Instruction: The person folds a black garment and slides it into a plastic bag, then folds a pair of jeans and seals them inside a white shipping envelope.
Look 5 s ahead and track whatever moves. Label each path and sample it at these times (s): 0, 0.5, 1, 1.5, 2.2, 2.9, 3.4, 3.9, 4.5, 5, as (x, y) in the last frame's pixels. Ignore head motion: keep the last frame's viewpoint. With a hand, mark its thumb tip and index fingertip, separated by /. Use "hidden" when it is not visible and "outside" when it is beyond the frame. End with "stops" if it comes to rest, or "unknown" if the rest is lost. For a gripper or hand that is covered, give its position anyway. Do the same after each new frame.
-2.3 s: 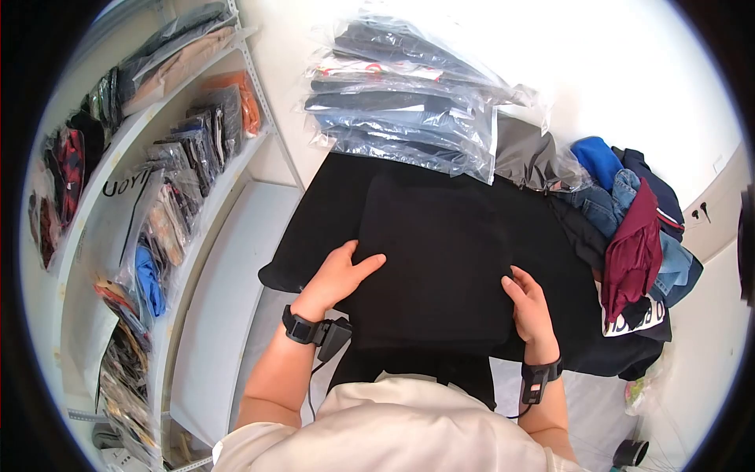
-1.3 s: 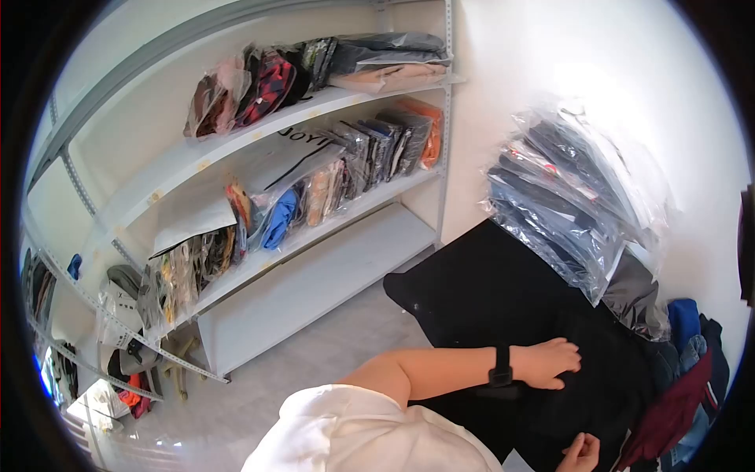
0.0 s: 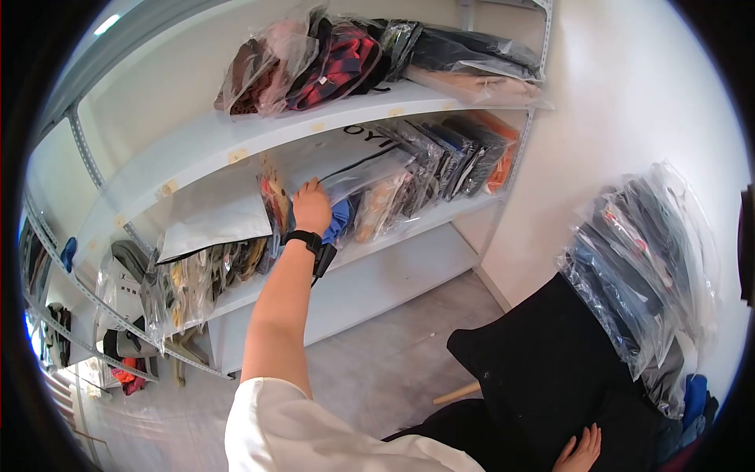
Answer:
black garment: (619, 431) (619, 431) (619, 431) (619, 431) (619, 431) (619, 431) (619, 431) (619, 431) (609, 454) (619, 445)
clear plastic zip bag with black lettering: (342, 159) (347, 164) (369, 170) (374, 146) (383, 162) (553, 363) (572, 382) (580, 393) (587, 401) (587, 401)
left hand: (321, 199)/(320, 190) (343, 195)/(349, 188) (370, 214)/(377, 201) (354, 193)/(338, 161) (423, 231)/(427, 195) (443, 334)/(451, 331) (542, 447)/(556, 432) (560, 448)/(575, 431) outside outside
right hand: (578, 438)/(589, 430) (579, 440)/(589, 431) (578, 444)/(588, 437) (575, 447)/(585, 438) (576, 447)/(586, 438) (573, 434)/(574, 433) (573, 440)/(564, 441) outside outside outside

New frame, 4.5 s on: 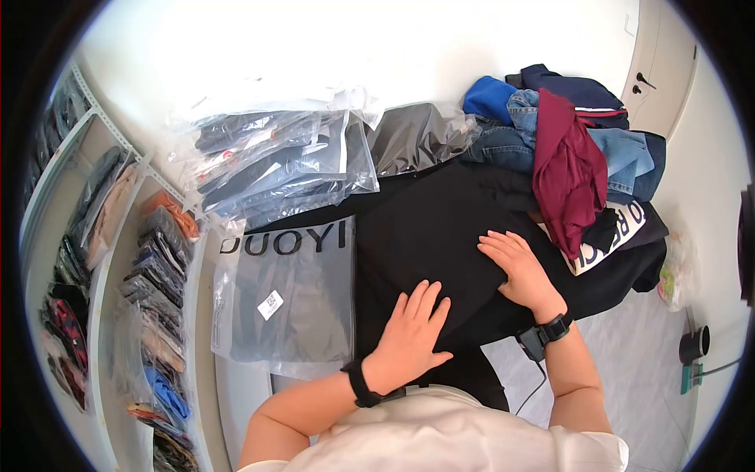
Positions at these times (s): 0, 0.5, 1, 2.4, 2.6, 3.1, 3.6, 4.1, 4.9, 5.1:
black garment: (439, 254) (437, 237) (457, 284) (441, 277) (427, 278) (386, 232) (332, 276) (354, 309) (293, 291) (292, 313)
clear plastic zip bag with black lettering: (285, 295) (285, 295) (285, 295) (274, 299) (276, 300) (266, 310) (246, 320) (248, 310) (265, 306) (258, 327)
left hand: (447, 349)/(446, 304) (431, 314)/(434, 283) (418, 340)/(419, 317) (337, 346)/(332, 343) (333, 342)/(331, 345) (329, 336)/(325, 338) (324, 352)/(302, 320) (293, 344)/(274, 293) (366, 367)/(376, 309) (328, 354)/(320, 295)
right hand: (503, 282)/(482, 247) (514, 267)/(491, 244) (530, 305)/(515, 285) (464, 271)/(456, 244) (468, 280)/(465, 252) (442, 270)/(448, 236) (389, 307)/(392, 279) (395, 352)/(382, 341) (321, 319)/(314, 316) (340, 306)/(332, 294)

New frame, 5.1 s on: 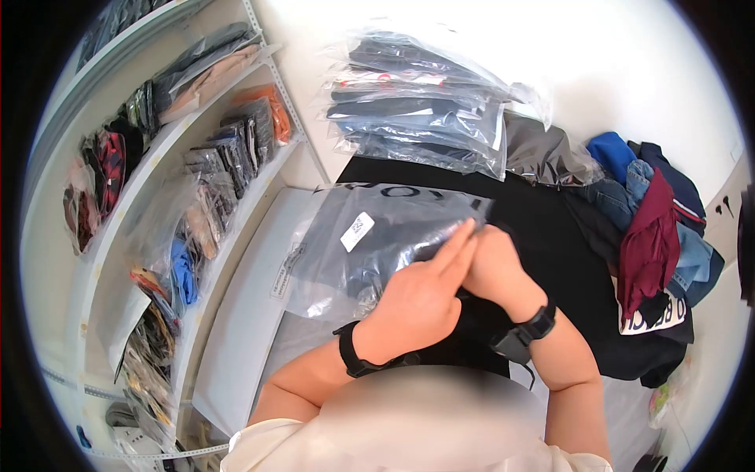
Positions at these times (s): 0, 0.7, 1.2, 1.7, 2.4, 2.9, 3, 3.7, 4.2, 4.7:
black garment: (389, 250) (417, 220) (399, 248) (405, 258) (436, 246) (448, 256) (459, 254) (467, 265) (477, 251) (466, 234)
clear plastic zip bag with black lettering: (375, 245) (428, 230) (415, 250) (419, 254) (450, 254) (458, 267) (464, 266) (464, 267) (483, 248) (473, 230)
left hand: (445, 300)/(476, 240) (477, 341)/(521, 310) (468, 361)/(515, 321) (463, 359)/(506, 322) (475, 328)/(502, 282) (473, 331)/(493, 302) (490, 319)/(505, 293) (559, 226)/(554, 226) (539, 178)/(534, 178) (521, 175)/(514, 162)
right hand: (456, 262)/(454, 248) (432, 257)/(422, 237) (411, 279)/(406, 256) (447, 317)/(438, 270) (486, 305)/(483, 273) (551, 264)/(546, 269) (550, 250)/(547, 254) (559, 234)/(554, 240) (549, 283)/(550, 290) (564, 288)/(564, 298)

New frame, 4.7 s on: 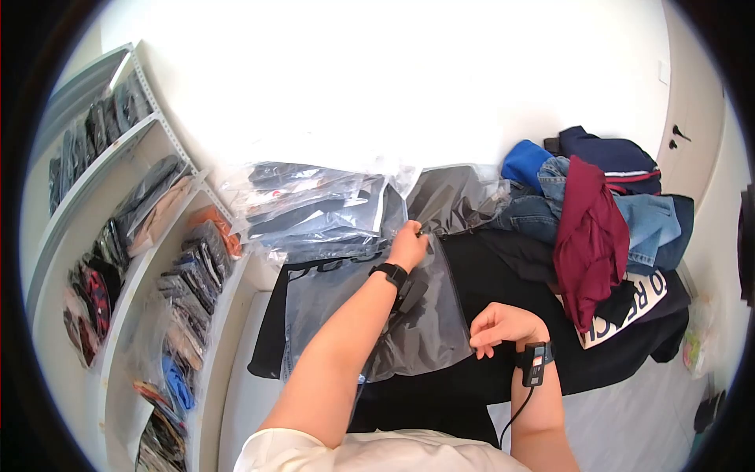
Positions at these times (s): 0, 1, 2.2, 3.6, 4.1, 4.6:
black garment: (368, 316) (343, 322) (265, 162) (287, 136) stops
clear plastic zip bag with black lettering: (377, 309) (362, 318) (346, 218) (310, 131) stops
left hand: (426, 235)/(417, 225) (323, 371)/(330, 366) (253, 174)/(275, 168) (265, 196)/(266, 191) (321, 336)/(320, 330) (314, 341)/(314, 338)
right hand: (471, 341)/(478, 349) (466, 295)/(464, 303) stops

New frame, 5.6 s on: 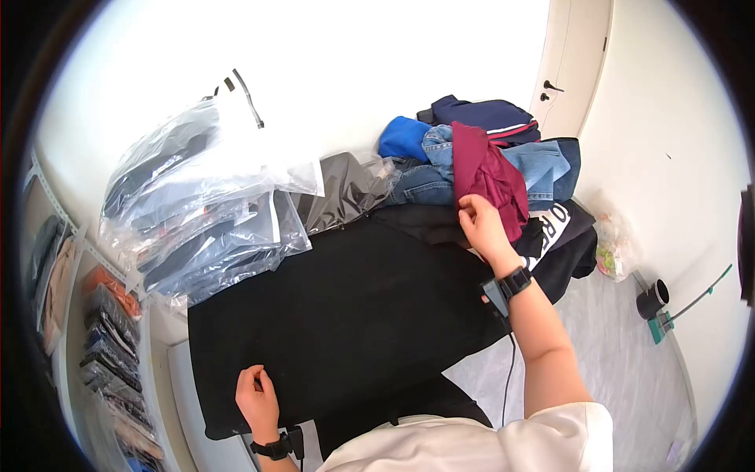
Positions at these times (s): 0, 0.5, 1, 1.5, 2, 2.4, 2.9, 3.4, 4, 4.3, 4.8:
light blue jeans: (537, 169) (539, 161) (528, 137) (508, 132) (519, 248) (529, 227) (539, 207) (444, 269) (356, 366) (362, 367) (359, 379)
left hand: (262, 374)/(261, 371) (259, 372)/(259, 369) (259, 371)/(259, 368) (259, 372)/(258, 370) (259, 373)/(259, 369) (260, 372)/(260, 369) (260, 374)/(259, 370) (285, 355)/(287, 338) (264, 344)/(246, 315) (372, 343)/(351, 293) (351, 366)/(341, 357)
right hand: (464, 214)/(464, 204) (526, 166)/(557, 167) (538, 143)/(543, 130) (531, 89)/(529, 50) (512, 156)/(512, 123) (564, 176)/(565, 179) (567, 159)/(569, 170) (414, 261)/(385, 187) (444, 371)/(468, 361) (439, 389)/(442, 383) (443, 387)/(435, 374)

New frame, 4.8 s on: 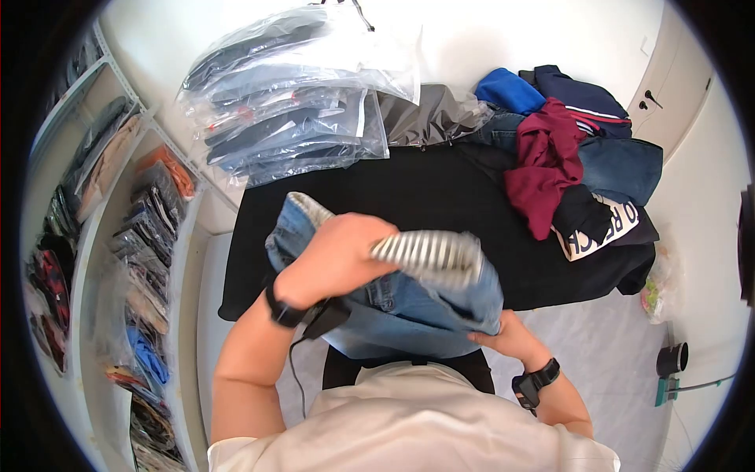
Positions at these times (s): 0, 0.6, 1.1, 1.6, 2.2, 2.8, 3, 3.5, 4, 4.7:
light blue jeans: (395, 295) (336, 291) (380, 203) (370, 210) (406, 194) (388, 209) (375, 216) (368, 218) (364, 215) (402, 243)
left hand: (399, 263)/(392, 251) (125, 252)/(128, 233) (212, 243)/(194, 229) (232, 286)/(220, 265) (208, 263)/(209, 246) (197, 298)/(191, 276) (207, 319)/(202, 294) (225, 312)/(212, 293) (230, 316)/(216, 295) (229, 319)/(217, 295)
right hand: (473, 332)/(470, 315) (610, 286)/(600, 265) (517, 206)/(524, 179) (586, 201)/(605, 193) (623, 161)/(616, 159) (572, 151)/(573, 148) (553, 140)/(566, 142) (542, 132)/(556, 147) (539, 123)/(548, 110) (614, 217)/(608, 210)

